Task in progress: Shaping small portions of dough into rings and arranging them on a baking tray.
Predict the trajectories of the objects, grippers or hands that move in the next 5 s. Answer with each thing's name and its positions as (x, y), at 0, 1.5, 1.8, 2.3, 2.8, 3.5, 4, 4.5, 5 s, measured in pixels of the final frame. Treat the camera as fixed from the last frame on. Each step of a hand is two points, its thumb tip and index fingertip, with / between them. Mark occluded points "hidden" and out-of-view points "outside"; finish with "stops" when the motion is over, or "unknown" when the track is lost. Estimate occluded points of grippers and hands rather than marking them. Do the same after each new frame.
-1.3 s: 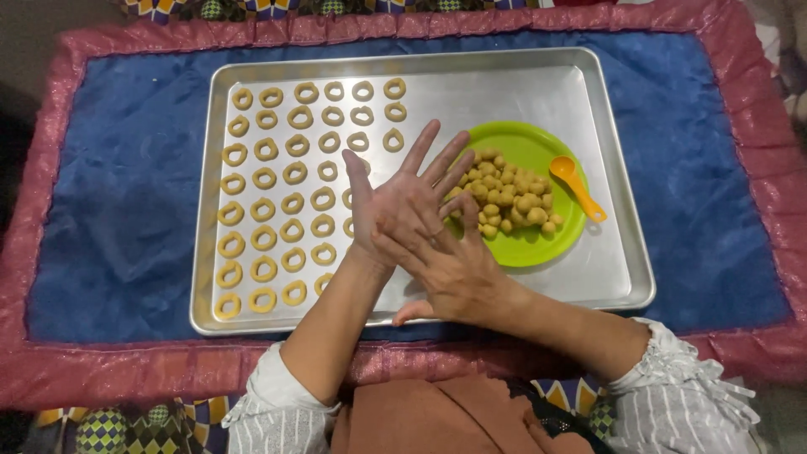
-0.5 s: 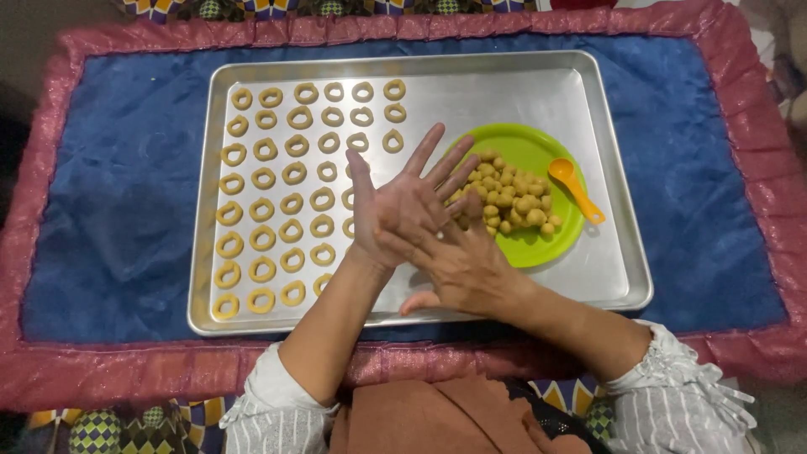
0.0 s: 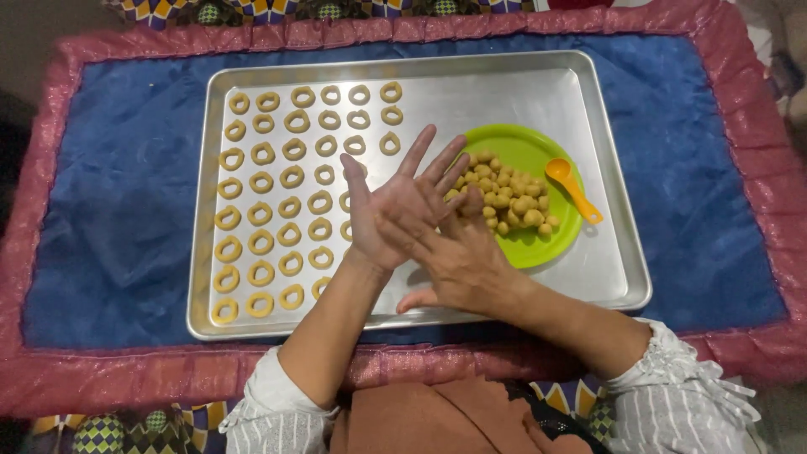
small yellow dough piece: hidden (437, 171) (427, 174) (415, 174) (386, 165) (383, 177) stops
left hand: (345, 154)/(433, 127) (408, 159)/(402, 147) (418, 165)/(410, 153) (413, 164)/(408, 151) (382, 172)/(372, 141) (361, 156)/(354, 125) (358, 151)/(349, 125) (375, 155)/(372, 134) (315, 160)/(379, 121)
right hand: (386, 308)/(377, 218) (467, 170)/(460, 155) (445, 153)/(438, 140) (412, 162)/(413, 150) (390, 153)/(391, 146) (390, 166)/(390, 163) (449, 170)/(450, 168) (446, 167)/(447, 167) (382, 305)/(379, 224)

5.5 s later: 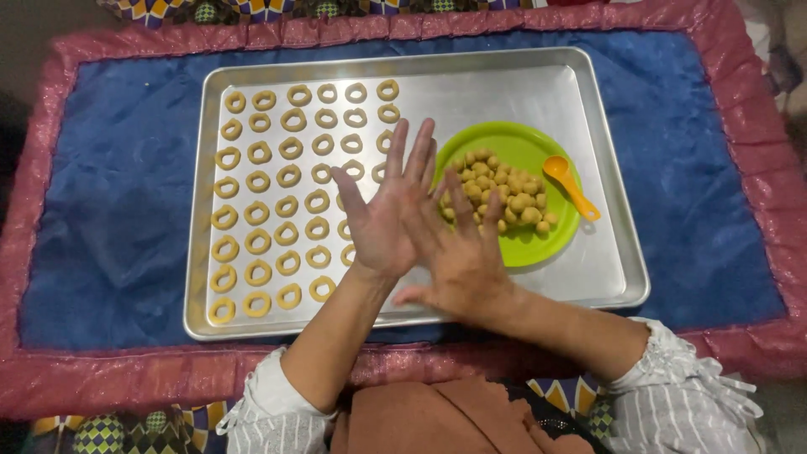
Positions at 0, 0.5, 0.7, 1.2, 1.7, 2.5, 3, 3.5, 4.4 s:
left hand: (324, 175)/(402, 115) (333, 175)/(415, 120) (327, 174)/(410, 119) (344, 160)/(427, 128) (344, 159)/(438, 129) (346, 161)/(433, 132) (335, 162)/(436, 130) stops
right hand: (392, 309)/(401, 206) (394, 291)/(405, 195) (385, 326)/(388, 227) (387, 297)/(399, 207) (396, 284)/(404, 188) (392, 275)/(401, 191) (395, 306)/(393, 207) (393, 276)/(404, 183) (390, 325)/(376, 226)

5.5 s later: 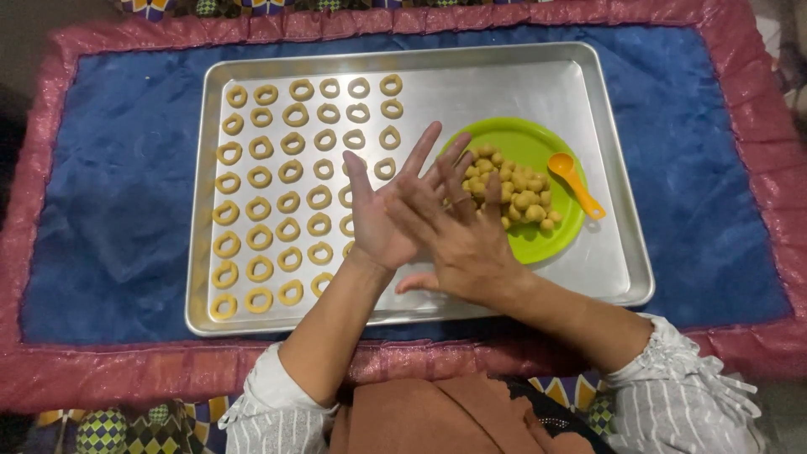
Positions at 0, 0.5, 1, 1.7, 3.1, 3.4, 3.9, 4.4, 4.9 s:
small yellow dough piece: hidden (402, 210) hidden hidden hidden (418, 213) (420, 196) (423, 177) (439, 183)
left hand: (338, 154)/(436, 125) (340, 156)/(435, 125) (335, 158)/(432, 124) (338, 156)/(436, 125) (340, 159)/(435, 123) (339, 157)/(443, 124) (443, 182)/(454, 190) (406, 150)/(413, 151) (428, 171)/(427, 162)
right hand: (396, 296)/(388, 200) (394, 280)/(397, 185) (396, 315)/(378, 226) (395, 309)/(375, 221) (394, 297)/(389, 202) (409, 249)/(422, 155) (443, 189)/(442, 175) (436, 199)/(441, 175) (461, 166)/(456, 153)

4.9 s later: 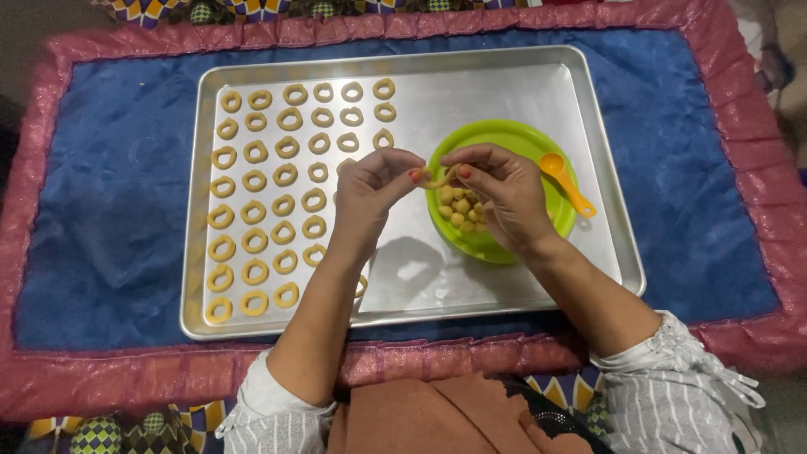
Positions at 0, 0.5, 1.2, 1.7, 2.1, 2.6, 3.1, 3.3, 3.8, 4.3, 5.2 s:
small yellow dough piece: (434, 183) (441, 187) (396, 181) (382, 197) stops
left hand: (423, 172)/(422, 163) (432, 186)/(434, 176) (391, 191)/(388, 166) (376, 198)/(373, 180) (348, 176)/(353, 157) (352, 178)/(359, 163) (363, 184)/(367, 172) (375, 193)/(378, 184) (379, 198)/(383, 190) (355, 153)/(418, 120) (322, 180)/(396, 125)
right hand: (455, 167)/(451, 155) (444, 177)/(444, 168) (394, 177)/(397, 169) (383, 189)/(385, 185) (394, 167)/(388, 165) (385, 161)/(386, 160) (433, 160)/(435, 155) (452, 199)/(456, 197) (452, 203)/(451, 196) (390, 234)/(385, 204) (379, 276)/(398, 179)

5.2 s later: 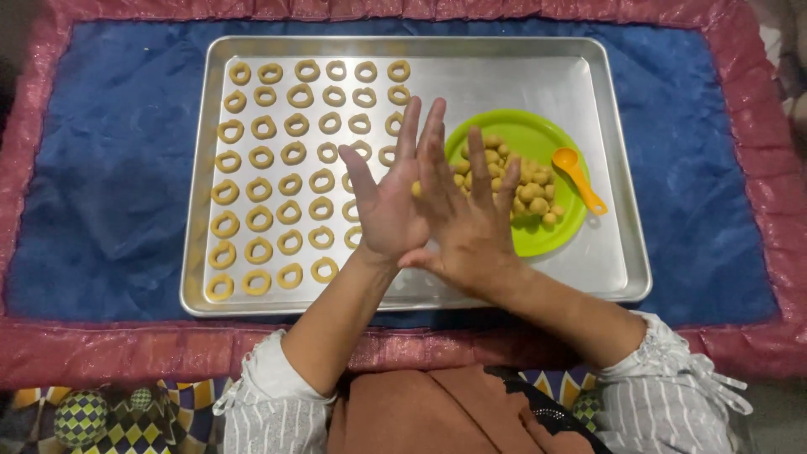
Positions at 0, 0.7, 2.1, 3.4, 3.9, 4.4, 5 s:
small yellow dough piece: (417, 189) hidden (421, 201) hidden (420, 220) hidden hidden
left hand: (342, 155)/(421, 102) (341, 145)/(430, 106) (359, 155)/(454, 131) (337, 163)/(428, 131) (342, 165)/(444, 134) (336, 168)/(431, 133) (335, 167)/(432, 132)
right hand: (395, 258)/(420, 159) (381, 296)/(388, 198) (406, 266)/(416, 177) (384, 302)/(377, 212) (412, 273)/(432, 163) (384, 322)/(374, 222) (390, 300)/(392, 196)

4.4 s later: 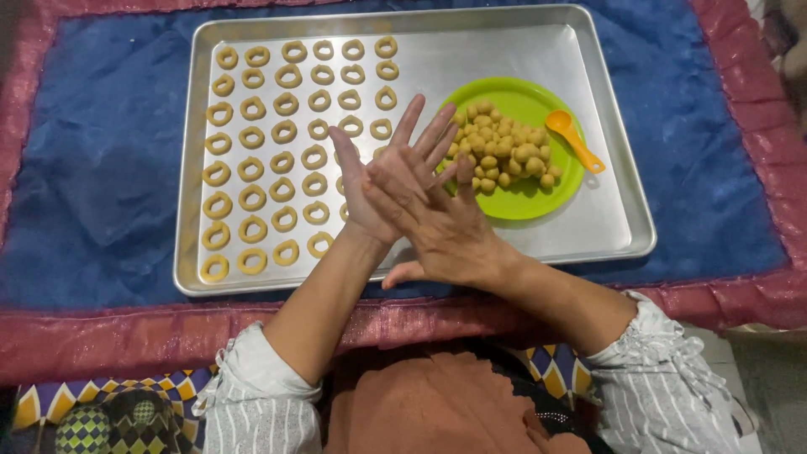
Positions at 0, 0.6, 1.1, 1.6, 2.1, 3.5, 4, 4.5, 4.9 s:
small yellow dough piece: hidden hidden hidden (396, 163) hidden (427, 151) (441, 146) (446, 167) (446, 159)
left hand: (325, 135)/(418, 98) (324, 133)/(418, 96) (324, 131)/(421, 94) (327, 129)/(425, 93) (324, 131)/(421, 93) (435, 139)/(438, 128) (413, 130)/(403, 120) (439, 156)/(433, 143) (441, 161)/(438, 146)
right hand: (381, 289)/(365, 186) (386, 264)/(382, 158) (381, 294)/(362, 190) (388, 245)/(395, 141) (383, 274)/(372, 176) (421, 185)/(427, 142) (464, 151)/(455, 134) (454, 151)/(460, 134) (449, 153)/(449, 144)

